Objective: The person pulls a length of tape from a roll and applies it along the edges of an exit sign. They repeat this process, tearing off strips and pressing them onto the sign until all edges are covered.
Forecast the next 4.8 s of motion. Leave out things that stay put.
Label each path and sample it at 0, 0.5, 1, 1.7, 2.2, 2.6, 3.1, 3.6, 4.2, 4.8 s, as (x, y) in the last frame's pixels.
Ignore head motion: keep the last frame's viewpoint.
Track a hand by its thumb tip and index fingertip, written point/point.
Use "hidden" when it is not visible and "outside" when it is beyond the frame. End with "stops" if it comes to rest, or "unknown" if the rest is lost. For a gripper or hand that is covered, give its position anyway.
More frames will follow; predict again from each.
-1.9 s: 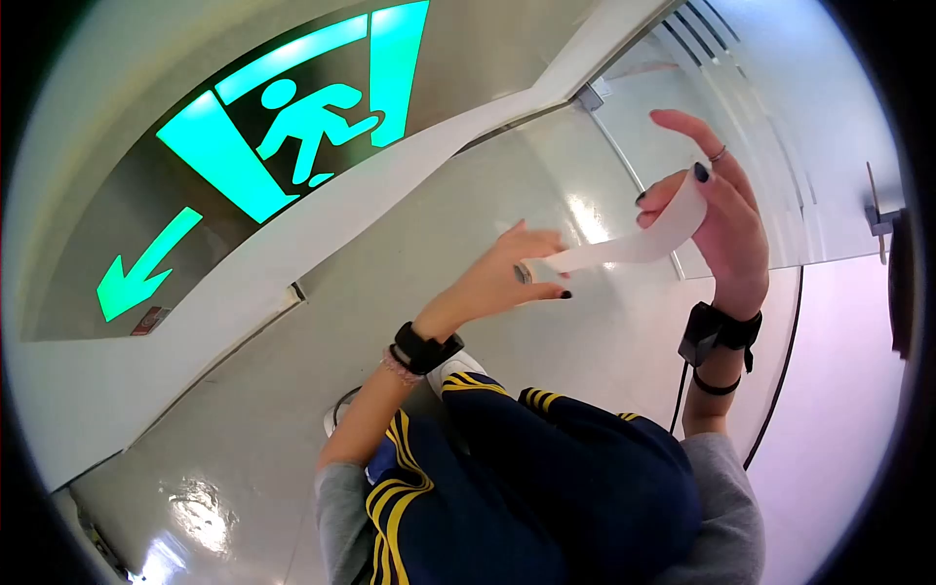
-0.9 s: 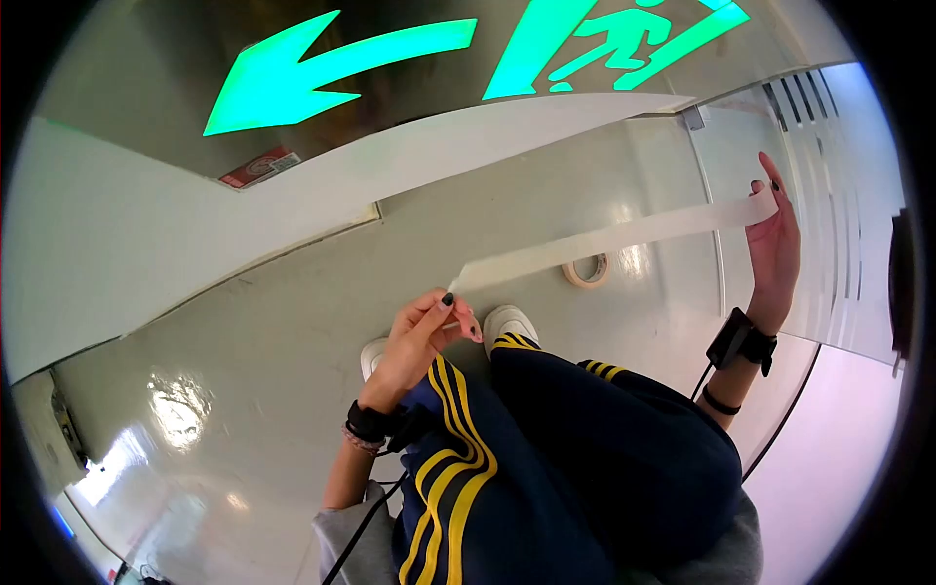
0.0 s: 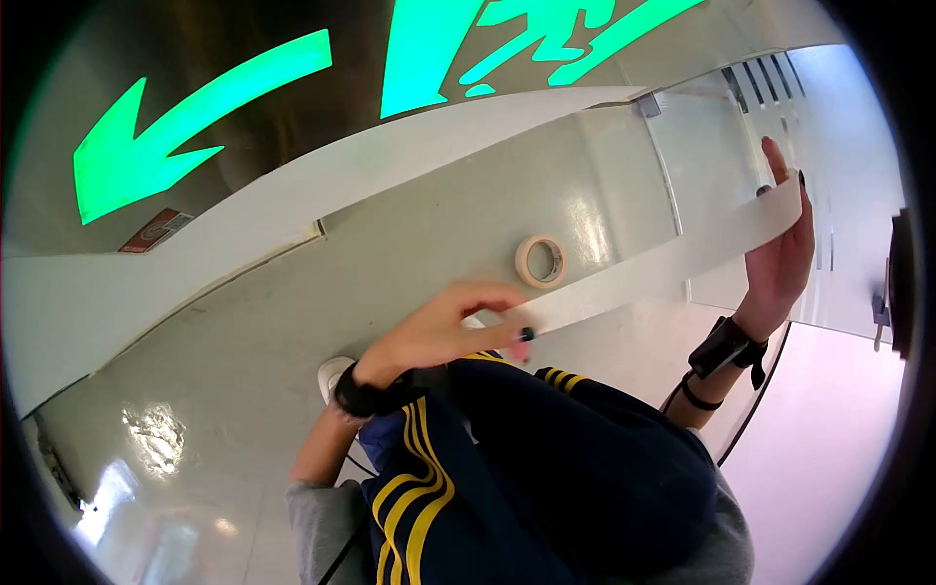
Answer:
strip of masking tape: (673, 263) (578, 234) (673, 262) (566, 256) (509, 249) (442, 171) (429, 144) (454, 138) (469, 131) (467, 136)
left hand: (524, 330)/(530, 325) (359, 365)/(371, 359) (529, 215)/(550, 168) (391, 342)/(403, 343) (300, 328)/(302, 336) (180, 304)/(190, 295) (139, 269)/(154, 262) (152, 266)/(166, 266) (152, 244)/(158, 255) (153, 247)/(163, 250)
right hand: (802, 186)/(761, 131) (759, 170)/(717, 135) (768, 166)/(710, 126) (762, 160)/(711, 118) (738, 159)/(727, 143) (672, 113)/(664, 104) (658, 105)/(642, 88) (668, 98)/(649, 79) (672, 100)/(654, 81) (676, 103)/(658, 86)

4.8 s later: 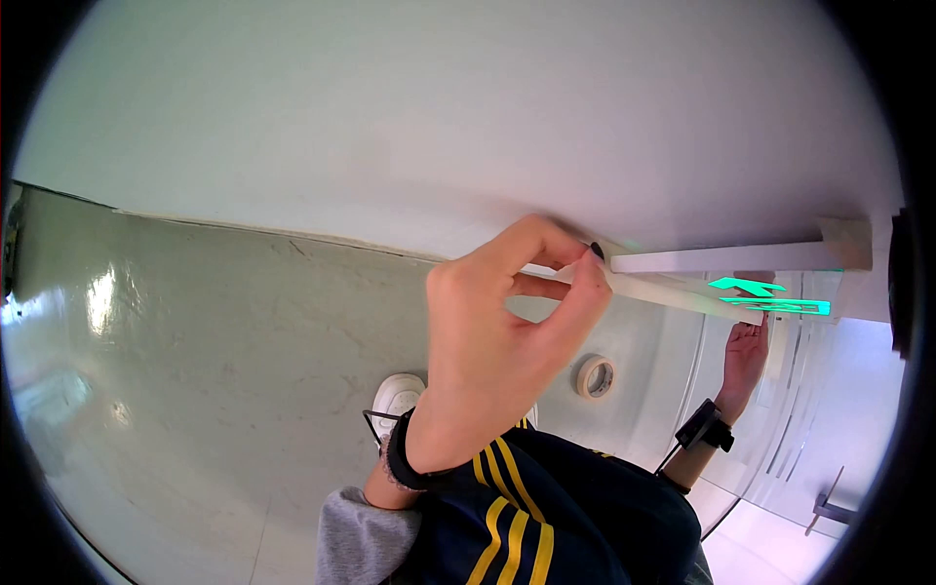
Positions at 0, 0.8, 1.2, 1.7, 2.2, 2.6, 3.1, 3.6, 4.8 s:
strip of masking tape: (690, 300) (690, 301) (689, 301) (690, 301) (684, 299) (720, 311) (739, 314) (734, 303) (736, 300)
left hand: (587, 254)/(583, 261) (586, 255)/(587, 263) (579, 247)/(581, 259) (587, 251)/(591, 259) (588, 257)/(596, 278) (595, 283)/(587, 266) (565, 256)/(560, 224) (548, 246)/(537, 207) (560, 246)/(570, 189)
right hand: (765, 321)/(762, 305) (766, 322)/(764, 303) (767, 322)/(764, 303) (767, 321)/(764, 302) (766, 318)/(764, 297) (771, 328)/(766, 319) (789, 339)/(778, 337) (796, 338)/(783, 334) (791, 330)/(780, 329)

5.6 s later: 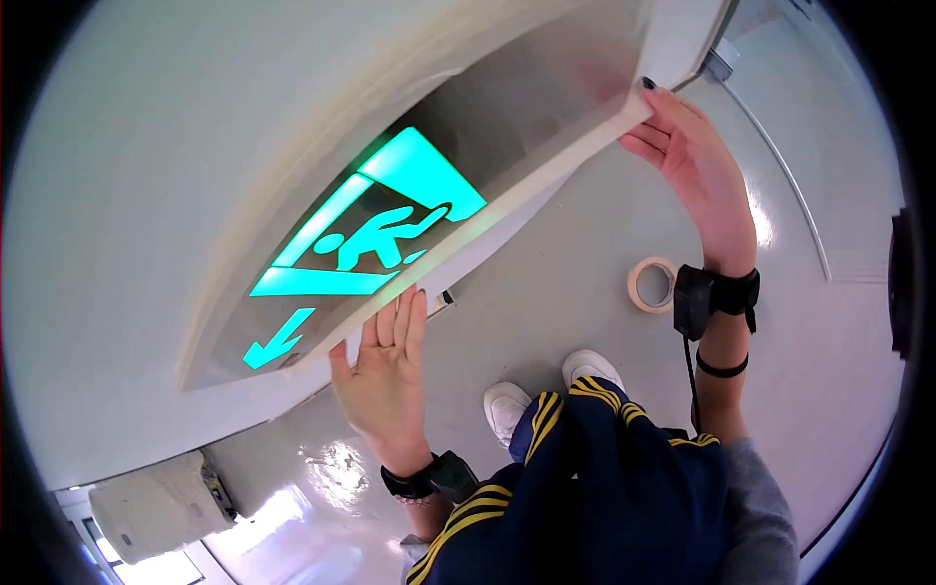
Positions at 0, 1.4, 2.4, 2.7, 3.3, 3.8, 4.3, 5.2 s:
strip of masking tape: (446, 246) (449, 246) (430, 243) (428, 246) (433, 243) (440, 238) (444, 229) (457, 261)
left hand: (330, 329)/(372, 276) (493, 183)/(550, 140) unknown
right hand: (663, 90)/(639, 92) (647, 81)/(626, 91) (646, 77)/(623, 88) (637, 79)/(617, 91) (627, 72)/(615, 86) (635, 71)/(625, 70) (732, 37)/(651, 55) (780, 81)/(720, 31)

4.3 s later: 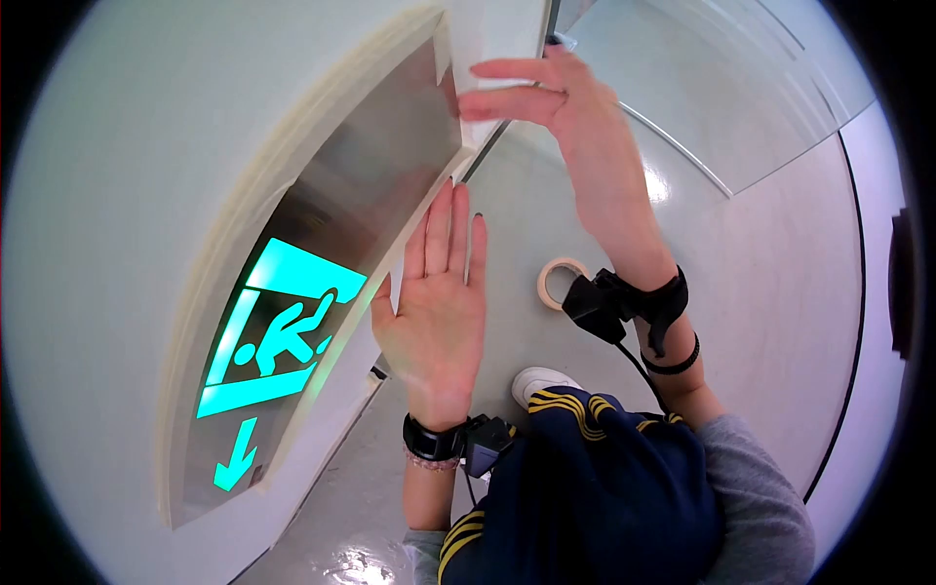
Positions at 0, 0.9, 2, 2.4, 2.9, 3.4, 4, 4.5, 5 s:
strip of masking tape: (351, 314) (375, 338) (392, 285) (384, 293) (391, 288) (389, 300) (392, 307) (381, 312) (356, 349)
left hand: (379, 252)/(420, 187) (366, 379)/(370, 337) (306, 481)/(268, 460) (290, 484)/(254, 467) (262, 493)/(255, 461) (298, 488)/(272, 450) (258, 552)/(212, 512) (300, 470)/(290, 451) (298, 507)/(279, 484)
right hand: (556, 45)/(483, 94) (611, 72)/(544, 43) (478, 251)/(460, 233) (436, 276)/(419, 255) (427, 280)/(413, 263) (448, 275)/(431, 264) (536, 189)/(512, 177) (518, 174)/(488, 148) (527, 213)/(501, 191)

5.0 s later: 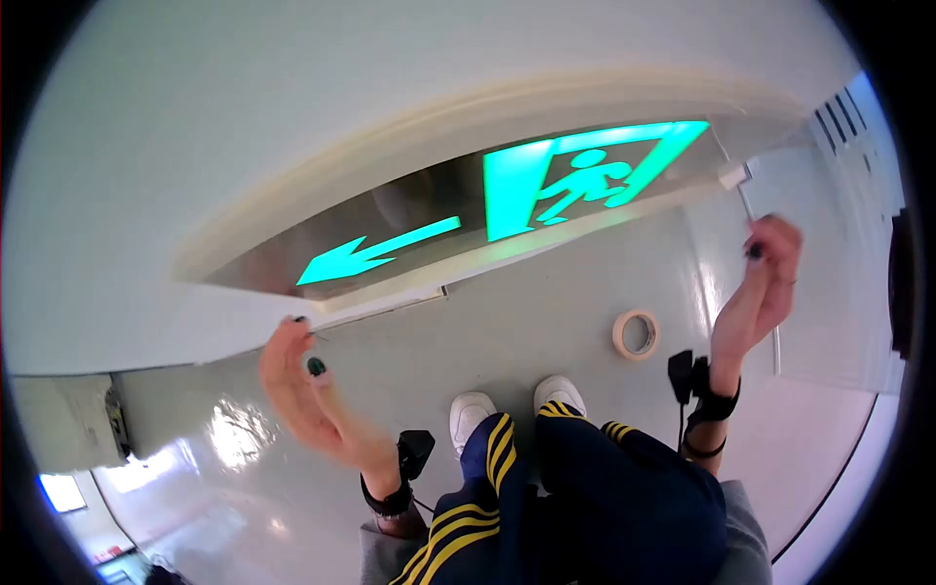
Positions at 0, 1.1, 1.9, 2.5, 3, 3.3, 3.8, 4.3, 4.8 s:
strip of masking tape: (534, 243) (536, 238) (537, 237) (547, 225) (553, 224) (556, 223) (543, 228) (541, 238) (548, 233)
left hand: (312, 369)/(304, 327) (332, 286)/(302, 288) (329, 301)/(311, 291) (379, 310)/(316, 275) (407, 296)/(314, 264) (522, 370)/(502, 341) (308, 272)/(307, 280) (312, 283)/(302, 283) (342, 281)/(329, 275)
right hand: (751, 250)/(744, 220) (581, 273)/(563, 265) (584, 268)/(567, 264) (581, 272)/(565, 270) (583, 276)/(567, 272) (586, 276)/(570, 272) (581, 275)/(567, 267) (534, 279)/(521, 259) (456, 280)/(434, 267)

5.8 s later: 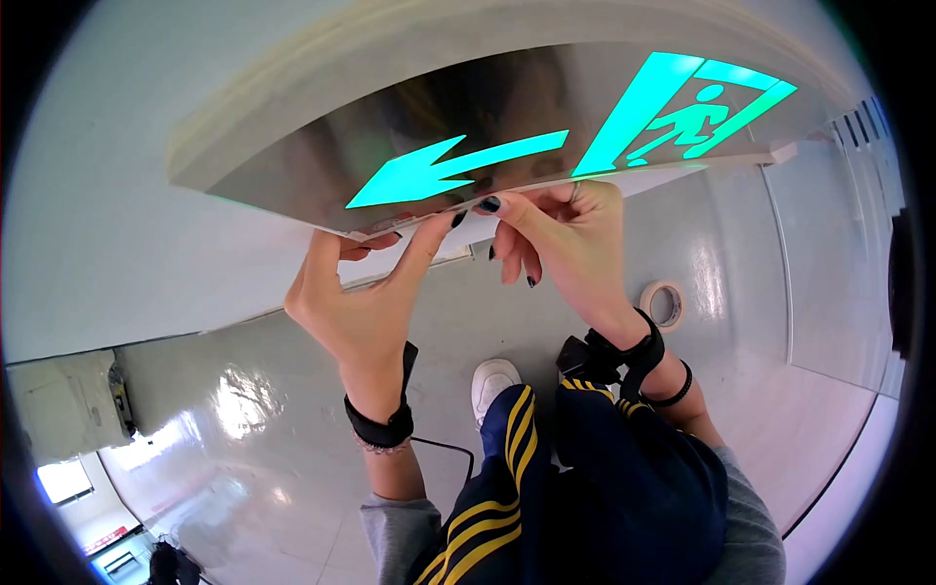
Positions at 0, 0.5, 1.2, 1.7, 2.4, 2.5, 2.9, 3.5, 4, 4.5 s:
strip of masking tape: (592, 177) (574, 179) (540, 178) (521, 186) (501, 187) (495, 188) (480, 197) (492, 187) (491, 189) (485, 191)
left hand: (431, 210)/(380, 212) (386, 220)/(377, 217) (381, 213)/(375, 217) (368, 222)/(368, 218) (353, 226)/(353, 219) (345, 227)/(345, 221) (338, 224)/(345, 223) (341, 225)/(348, 226) (330, 228)/(333, 220) (327, 228)/(321, 212)
right hand: (496, 192)/(481, 199) (433, 228)/(424, 233) (604, 160)/(588, 170) (684, 145)/(668, 155) (753, 146)/(736, 149) (754, 149)/(738, 152) (742, 147)/(748, 154) (762, 147)/(755, 145) (759, 149)/(767, 142) (745, 169)/(766, 143)

